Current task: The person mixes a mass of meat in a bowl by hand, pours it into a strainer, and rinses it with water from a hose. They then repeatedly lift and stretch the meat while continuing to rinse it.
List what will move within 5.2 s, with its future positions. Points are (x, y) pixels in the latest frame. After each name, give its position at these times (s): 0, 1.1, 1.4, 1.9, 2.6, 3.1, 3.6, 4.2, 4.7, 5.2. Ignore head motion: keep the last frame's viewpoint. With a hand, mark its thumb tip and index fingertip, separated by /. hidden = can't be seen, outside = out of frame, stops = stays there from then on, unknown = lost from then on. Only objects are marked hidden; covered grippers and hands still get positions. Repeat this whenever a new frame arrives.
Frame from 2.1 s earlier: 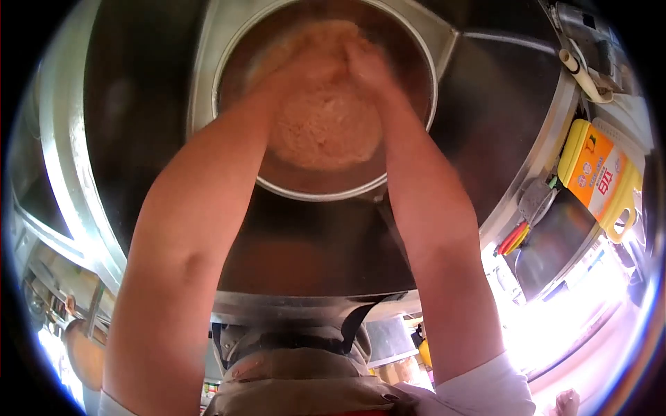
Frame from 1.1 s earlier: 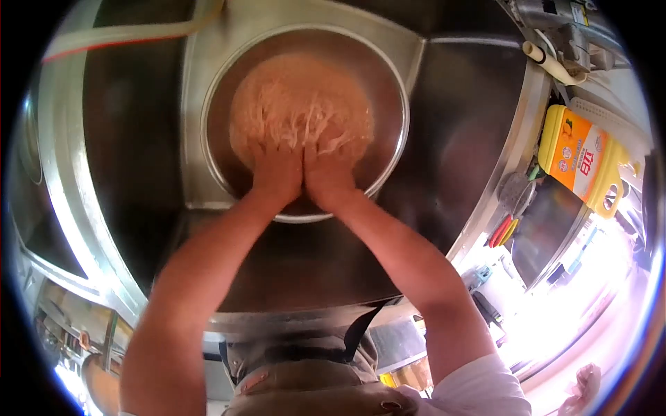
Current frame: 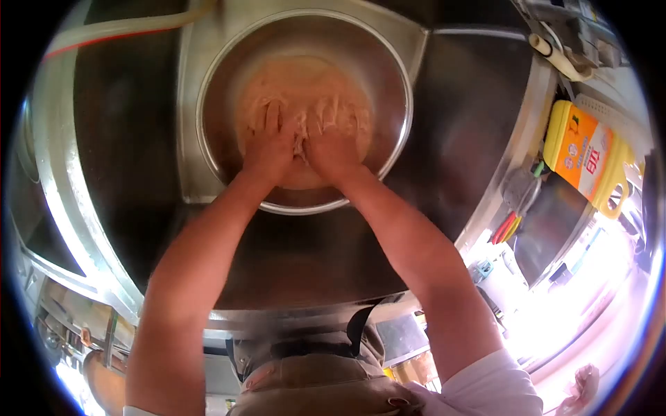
mass of pink shredded meat: (304, 114) (291, 103) (299, 119) (300, 112) (303, 101) (300, 121) (301, 109) (296, 105) (296, 115) (300, 115)
left hand: (298, 146)/(291, 113) (300, 97)/(302, 79) (302, 89)/(300, 75) (293, 100)/(283, 86) (319, 102)/(315, 89) (302, 91)/(297, 80) (299, 112)/(294, 91) (298, 123)/(297, 109) (287, 82)/(282, 66) (299, 137)/(292, 111)
right hand: (310, 134)/(315, 111) (300, 132)/(301, 128) (282, 58)/(280, 58) (319, 113)/(331, 101) (319, 111)/(326, 99) (292, 65)/(296, 58) (319, 125)/(322, 99) (310, 146)/(318, 138) (325, 65)/(326, 58) (316, 150)/(316, 139)

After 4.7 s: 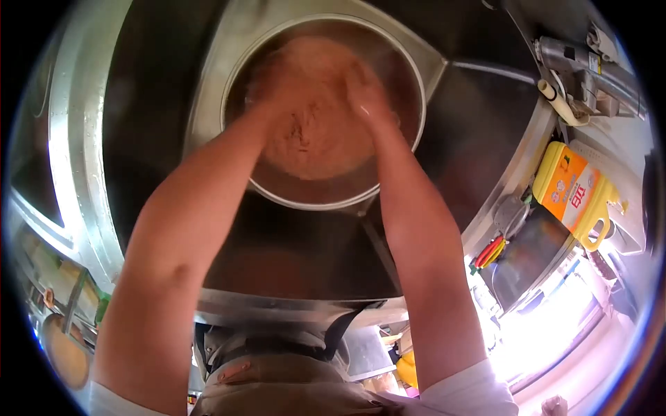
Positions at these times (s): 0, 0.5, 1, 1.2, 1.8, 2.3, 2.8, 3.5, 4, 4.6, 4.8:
mass of pink shredded meat: (317, 111) (319, 114) (315, 107) (314, 107) (320, 117) (318, 114) (317, 115) (320, 118) (318, 113) (314, 109) (326, 94)
left hand: (319, 78)/(315, 63) (315, 133)/(313, 107) (308, 138)/(303, 126) (317, 112)/(313, 106) (332, 98)/(333, 81) (317, 106)/(317, 82) (312, 131)/(307, 112) (327, 79)/(327, 69) (313, 109)/(304, 95) (315, 131)/(312, 116) (339, 85)/(337, 76)
right hand: (356, 71)/(356, 65) (325, 150)/(327, 140) (317, 152)/(316, 133) (313, 132)/(318, 121) (334, 93)/(340, 84) (312, 128)/(321, 118) (319, 157)/(322, 150) (326, 67)/(323, 68) (326, 129)/(340, 114) (324, 147)/(327, 146) (318, 125)/(321, 120)

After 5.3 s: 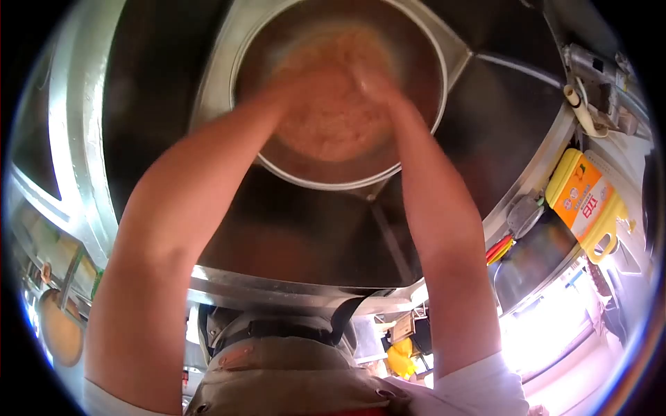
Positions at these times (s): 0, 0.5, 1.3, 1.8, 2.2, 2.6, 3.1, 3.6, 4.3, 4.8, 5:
large stainless steel bowl: (338, 89) (338, 89) (338, 89) (338, 89) (338, 89) (338, 89) (348, 95) (344, 97) (344, 91) (383, 164) (384, 194)
mass of pink shredded meat: (335, 98) (342, 89) (342, 74) (339, 88) (339, 88) (339, 88) (339, 88) (339, 88) (339, 53) (369, 156) (382, 209)
left hand: (356, 89)/(357, 76) (355, 82)/(347, 72) (361, 97)/(361, 87) (341, 168)/(331, 151) (339, 182)/(337, 169) (340, 125)/(344, 120) (27, 139)/(45, 117) unknown
right hand: (341, 63)/(342, 69) (347, 104)/(357, 94) (366, 121)/(362, 104) (445, 117)/(394, 96) (434, 135)/(365, 107) (354, 252)/(368, 189) (364, 189)/(365, 184) (364, 166)/(361, 161) (353, 211)/(356, 198) (381, 298)/(385, 286) (387, 325)/(392, 322)

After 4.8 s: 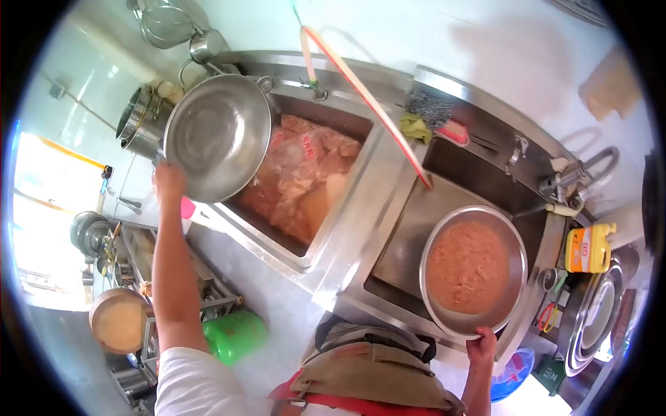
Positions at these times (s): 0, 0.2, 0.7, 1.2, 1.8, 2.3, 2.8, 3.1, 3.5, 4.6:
large stainless steel bowl: (473, 272) (476, 280) (508, 280) (497, 261) (503, 256) (516, 280) (501, 273) (478, 268) (470, 278) (458, 277)
mass of pink shredded meat: (468, 266) (475, 277) (500, 274) (458, 263) (452, 258) (450, 256) (439, 249) (439, 249) (439, 249) hidden
round metal strainer: (218, 138) (247, 160) (401, 244) (446, 266) (450, 256) (445, 258) (433, 250) stops
cream hose with red stripe: (359, 88) (359, 88) (359, 88) (359, 88) (359, 88) (359, 88) (359, 88) (359, 88) (359, 88) (418, 145)
left hand: (172, 164)/(170, 169) (193, 199)/(192, 192) (347, 266)/(350, 247) (416, 268)/(419, 262) (421, 259)/(422, 249) (413, 255)/(410, 252) (411, 225)/(414, 219) (329, 146)/(326, 143) (306, 90)/(306, 87) (411, 114)/(418, 134)
right hand: (478, 330)/(479, 323) (483, 335)/(485, 332) (526, 342)/(526, 336) (540, 278)/(546, 255) (546, 293)/(557, 265) (548, 326)/(554, 315) (534, 310)/(543, 295) (515, 308)/(516, 299) (496, 325)/(499, 321) (484, 313)/(488, 308)

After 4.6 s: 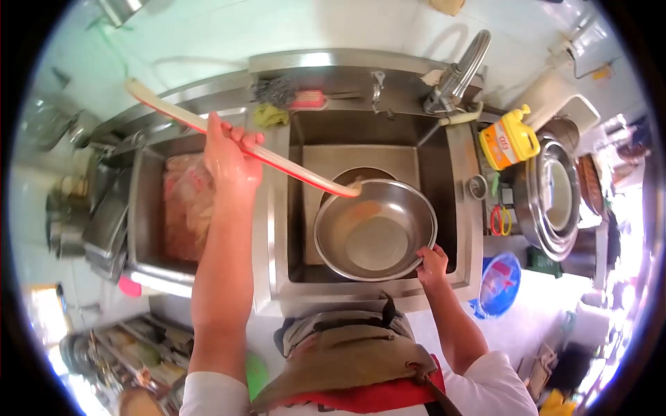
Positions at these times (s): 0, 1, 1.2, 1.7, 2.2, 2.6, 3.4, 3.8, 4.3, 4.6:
large stainless steel bowl: (376, 230) (367, 213) stops
cream hose with red stripe: (231, 140) (251, 200) (244, 199) (251, 221) (276, 234) (271, 223) (305, 114) (328, 115) (321, 120) (309, 125)
left hand: (217, 116)/(229, 129) (264, 215)/(306, 213) (260, 217)/(301, 217) (260, 231)/(291, 229) (266, 229)/(292, 236) (271, 224)/(294, 230) (371, 227)/(370, 229) (386, 220)/(370, 222) (379, 223)/(370, 223) (382, 227)/(371, 229)
right hand: (420, 251)/(423, 244) (394, 201)/(397, 198) (386, 197)/(379, 201) (373, 204)/(369, 202) (377, 208)/(377, 214) (385, 221)/(381, 223) (367, 216)/(369, 214) (363, 206)/(363, 202) (361, 216)/(361, 212) (361, 222)/(361, 218)

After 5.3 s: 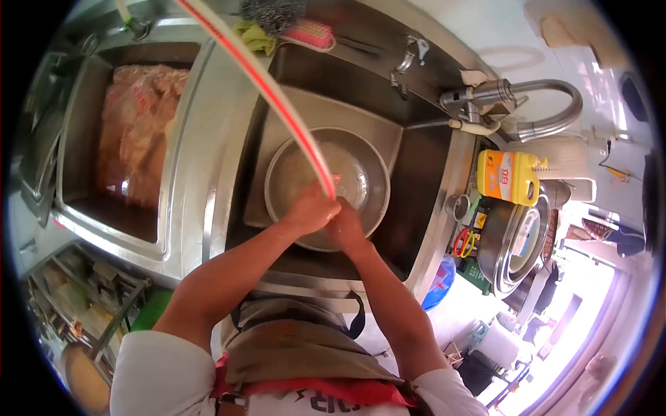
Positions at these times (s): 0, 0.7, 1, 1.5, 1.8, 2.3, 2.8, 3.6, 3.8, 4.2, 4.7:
large stainless steel bowl: (328, 188) (333, 192) (326, 157) (345, 189) (372, 179) (370, 185) (351, 208) (378, 197) (374, 182) (333, 196) (314, 182)
cream hose with red stripe: (265, 83) (223, 125) (186, 135) (188, 117) (201, 115) (135, 144) (204, 298) (94, 179) (95, 167) (142, 161) (292, 209)
left hand: (337, 198)/(332, 191) (313, 151)/(307, 173) (305, 188)/(299, 208) (316, 204)/(305, 216) (328, 218)/(318, 228) (312, 212)/(293, 241) (415, 291)/(361, 314) (188, 200)/(188, 222) (207, 191)/(206, 211) (262, 179)/(260, 206) (378, 248)/(369, 266)
right hand: (332, 214)/(337, 199) (367, 234)/(363, 227) (356, 218)/(355, 215) (376, 245)/(377, 237) (401, 229)/(405, 218) (406, 209)/(402, 197) (409, 223)/(414, 228) (454, 229)/(461, 244) (436, 228)/(438, 223) (381, 247)/(380, 243) (357, 244)/(362, 235)

